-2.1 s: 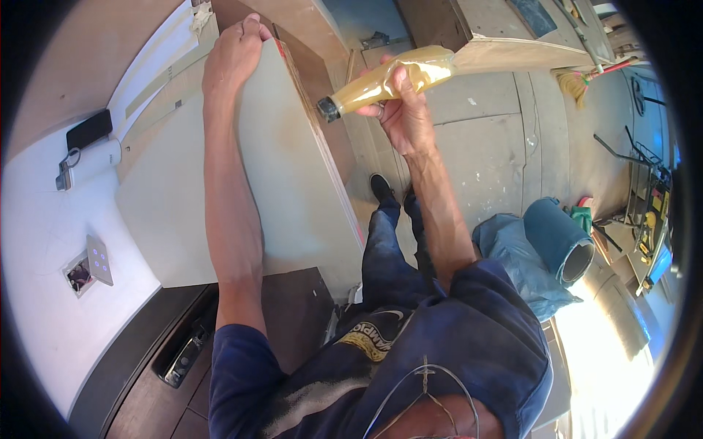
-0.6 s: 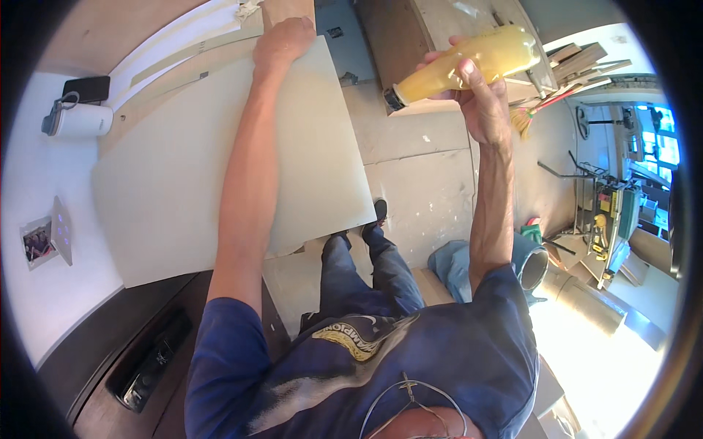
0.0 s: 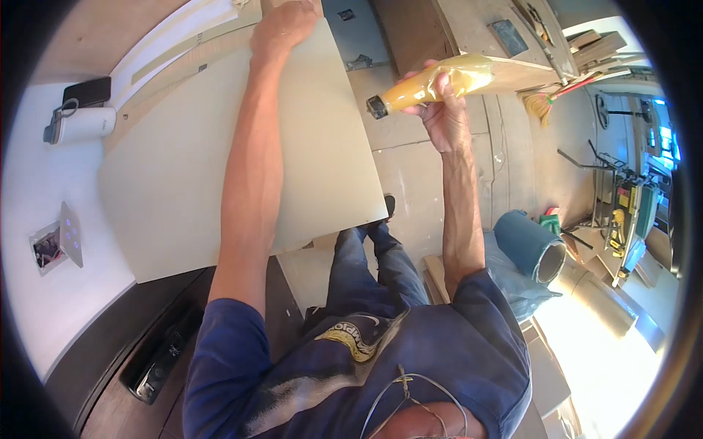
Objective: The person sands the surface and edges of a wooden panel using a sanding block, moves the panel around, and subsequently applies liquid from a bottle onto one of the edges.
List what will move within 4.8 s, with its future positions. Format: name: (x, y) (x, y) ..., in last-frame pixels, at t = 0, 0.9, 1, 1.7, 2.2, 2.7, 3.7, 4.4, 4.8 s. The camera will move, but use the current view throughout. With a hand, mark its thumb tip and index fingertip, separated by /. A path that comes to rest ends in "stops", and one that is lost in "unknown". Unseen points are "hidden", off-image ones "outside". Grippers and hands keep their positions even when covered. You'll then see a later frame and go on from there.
plastic bottle of yellow glue with black cap: (433, 85) (433, 117) (427, 95) (431, 88) (420, 103) (431, 119) (436, 101) (423, 97) (422, 84)
right hand: (446, 75)/(425, 65) (435, 106)/(416, 89) (428, 87)/(412, 70) (447, 78)/(422, 67) (427, 96)/(411, 82) (429, 108)/(415, 90) (450, 95)/(427, 82) (428, 96)/(415, 81) (423, 82)/(410, 68)

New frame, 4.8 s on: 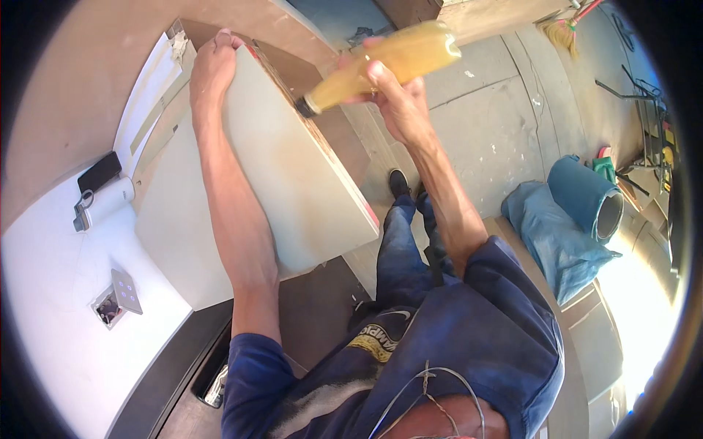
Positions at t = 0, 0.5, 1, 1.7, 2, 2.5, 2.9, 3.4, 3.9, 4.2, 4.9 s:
plastic bottle of yellow glue with black cap: (381, 66) (403, 96) (389, 72) (438, 39) (436, 54) (400, 98) (395, 88) (410, 111) (408, 105) (362, 40) (397, 62)
left hand: (224, 35)/(242, 52) (225, 33)/(241, 50) (225, 33)/(241, 49) (225, 38)/(229, 48) (234, 33)/(235, 39) (225, 35)/(229, 38) (222, 29)/(237, 47) (222, 31)/(239, 50) (224, 32)/(240, 48) (226, 30)/(242, 47) (224, 35)/(232, 46)
right hand: (374, 68)/(364, 49) (393, 86)/(379, 64) (373, 64)/(363, 41) (446, 25)/(416, 7) (448, 38)/(414, 17) (408, 90)/(385, 70) (394, 90)/(380, 65) (403, 112)/(386, 82) (396, 96)/(379, 68) (357, 40)/(349, 21) (405, 45)/(382, 35)

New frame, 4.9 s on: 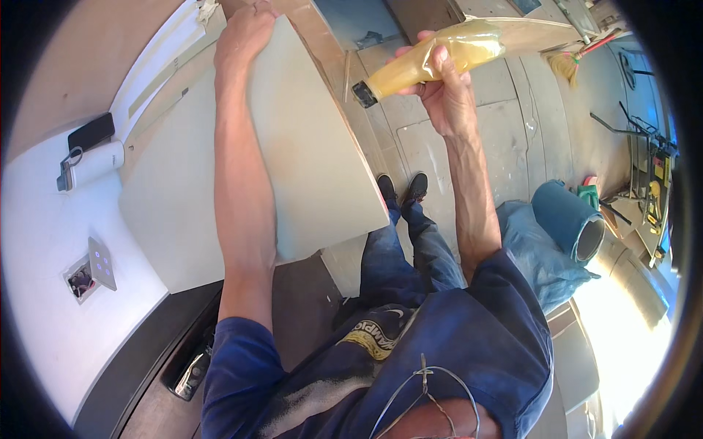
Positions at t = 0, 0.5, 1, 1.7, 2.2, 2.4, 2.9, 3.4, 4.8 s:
plastic bottle of yellow glue with black cap: (432, 63) (444, 132) (446, 131) (438, 109) (446, 137) (427, 99) (438, 128) (451, 130) (467, 168)
right hand: (446, 49)/(420, 37) (447, 127)/(425, 103) (444, 132)/(431, 102) (449, 101)/(426, 83) (442, 132)/(430, 103) (425, 102)/(417, 78) (437, 126)/(425, 103) (469, 123)/(442, 105) (479, 168)/(458, 139)

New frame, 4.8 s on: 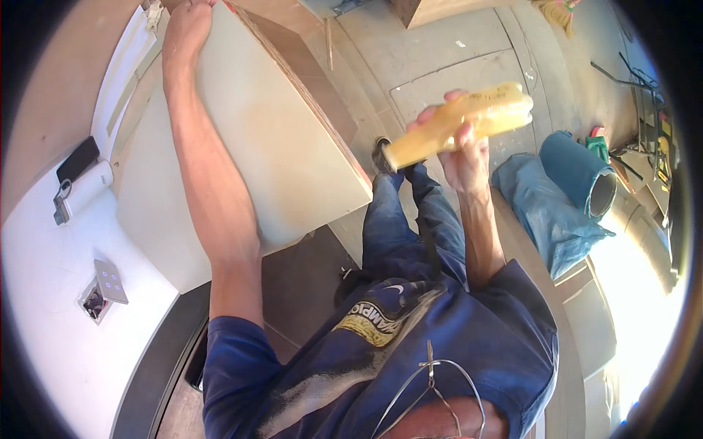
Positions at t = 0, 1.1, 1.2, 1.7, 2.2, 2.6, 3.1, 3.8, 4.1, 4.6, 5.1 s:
plastic bottle of yellow glue with black cap: (456, 125) (420, 90) (441, 121) (440, 118) (446, 135) (448, 134) (451, 145) (494, 108) (491, 111) (445, 142) (452, 148)
left hand: outside/(214, 11) outside/(217, 7) outside/(219, 4) outside/(207, 14) outside/(203, 9) outside/(208, 8) outside/(205, 5) outside/(206, 7) outside/(200, 7) outside/(200, 4) outside/(208, 0)
right hand: (469, 125)/(441, 93) (415, 94)/(404, 66) (436, 120)/(420, 89) (457, 108)/(428, 90) (444, 139)/(430, 104) (451, 146)/(433, 100) (447, 148)/(435, 113) (511, 103)/(485, 73) (517, 108)/(486, 70) (447, 137)/(430, 108) (448, 147)/(433, 111)

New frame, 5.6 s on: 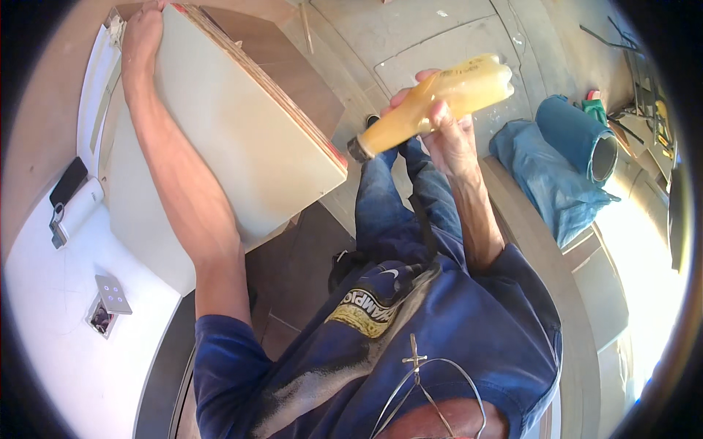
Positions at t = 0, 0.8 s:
right hand: (437, 100)/(414, 72) (423, 106)/(403, 72)

